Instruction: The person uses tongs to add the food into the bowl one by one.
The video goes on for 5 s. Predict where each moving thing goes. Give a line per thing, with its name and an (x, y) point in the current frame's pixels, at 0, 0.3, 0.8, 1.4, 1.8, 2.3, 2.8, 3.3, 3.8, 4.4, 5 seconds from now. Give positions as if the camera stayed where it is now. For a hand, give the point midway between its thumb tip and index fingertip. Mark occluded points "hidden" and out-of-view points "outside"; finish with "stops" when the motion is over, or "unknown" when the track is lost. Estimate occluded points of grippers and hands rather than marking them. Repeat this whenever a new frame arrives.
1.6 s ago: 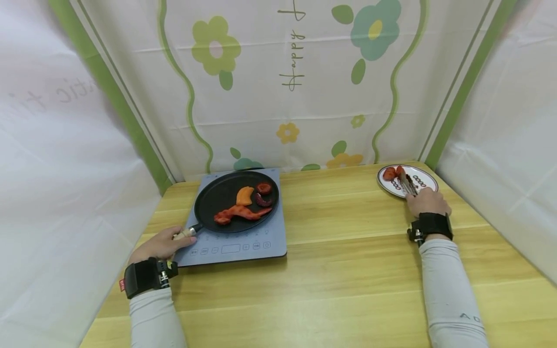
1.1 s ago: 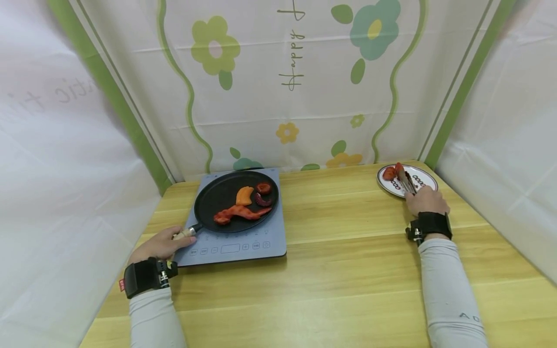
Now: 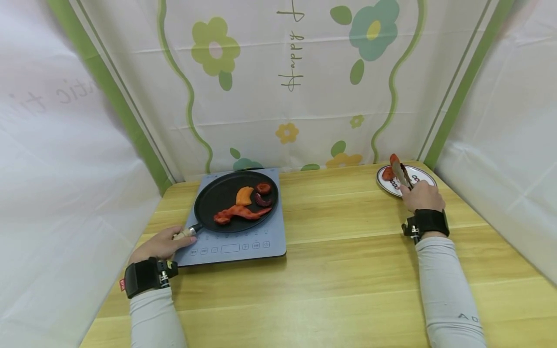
metal tongs: (403, 176) (403, 174) (401, 171) (397, 167) (395, 164) (389, 160) (384, 157) (377, 156) (369, 156) (361, 153) (352, 152)
red chicken wing piece: (393, 159) (393, 157) (391, 154) (387, 148) (383, 143) (376, 137) (370, 133) (363, 132) (354, 132) (345, 129) (337, 127)
right hand: (411, 193) (410, 191) (408, 188) (404, 185) (402, 182) (396, 178) (391, 177) (383, 175) (376, 175) (368, 174) (359, 172)

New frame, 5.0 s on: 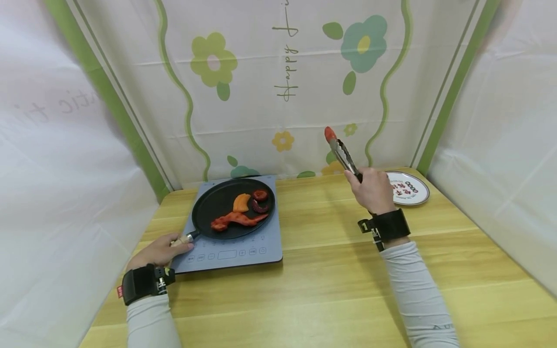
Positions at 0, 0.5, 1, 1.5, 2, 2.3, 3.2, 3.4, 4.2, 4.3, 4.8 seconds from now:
metal tongs: (345, 159) (334, 157) (324, 160) (315, 161) (302, 160) (295, 162) (279, 174) (276, 178) (268, 189) stops
red chicken wing piece: (330, 134) (318, 133) (307, 136) (299, 136) (284, 135) (277, 139) (261, 155) (258, 160) (251, 177) (250, 177) (246, 187)
right hand: (352, 177) (341, 176) (331, 179) (323, 181) (310, 181) (304, 183) (289, 193) (286, 197) (279, 205) (278, 204) (275, 200)

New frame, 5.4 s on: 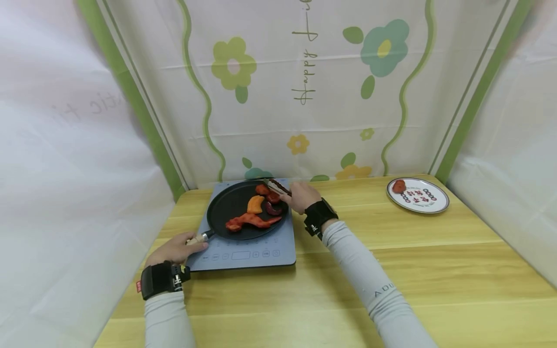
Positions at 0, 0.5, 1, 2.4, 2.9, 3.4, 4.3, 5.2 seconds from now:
metal tongs: (278, 189) (281, 189) (280, 191) (308, 189) (314, 185) (320, 183) (329, 180) (337, 180)
right hand: (287, 201) (289, 202) (289, 206) (317, 206) (324, 197) (329, 195) (338, 193) (346, 192)

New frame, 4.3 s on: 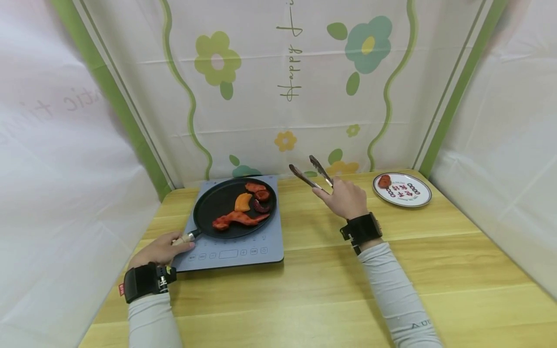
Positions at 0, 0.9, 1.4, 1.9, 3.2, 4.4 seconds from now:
metal tongs: (315, 177) (323, 177) (327, 175) (332, 174) (350, 177) (370, 181)
right hand: (324, 189) (332, 188) (336, 190) (340, 189) (357, 192) (374, 197)

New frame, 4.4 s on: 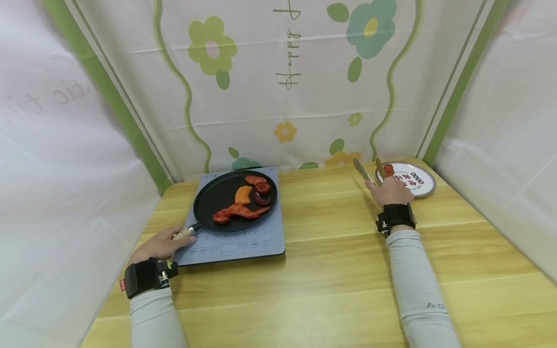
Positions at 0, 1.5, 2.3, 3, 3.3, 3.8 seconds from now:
metal tongs: (372, 172) (389, 178) (394, 177) (394, 174) (394, 172) (392, 168)
reddish-brown meat chunk: (388, 169) (388, 169) (391, 170) (390, 165) (389, 161) (388, 158)
right hand: (377, 188) (396, 188) (403, 191) (404, 187) (402, 184) (399, 182)

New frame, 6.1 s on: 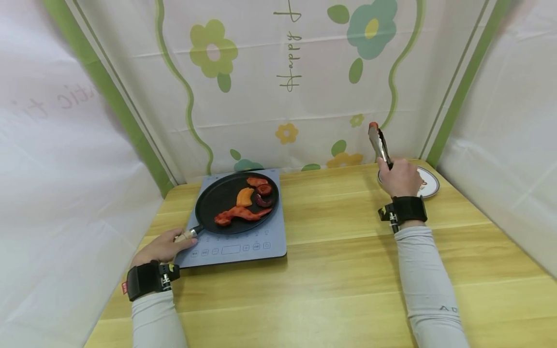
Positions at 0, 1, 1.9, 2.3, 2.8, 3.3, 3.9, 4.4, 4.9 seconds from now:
metal tongs: (380, 147) (367, 138) (357, 136) (351, 136) (344, 137) (335, 137) (323, 139) (314, 143) (303, 146)
reddish-brown meat chunk: (374, 128) (358, 115) (346, 112) (339, 111) (332, 110) (322, 110) (309, 112) (297, 116) (285, 120)
right hand: (387, 167) (373, 160) (362, 157) (358, 158) (350, 158) (341, 158) (331, 161) (320, 161) (313, 170)

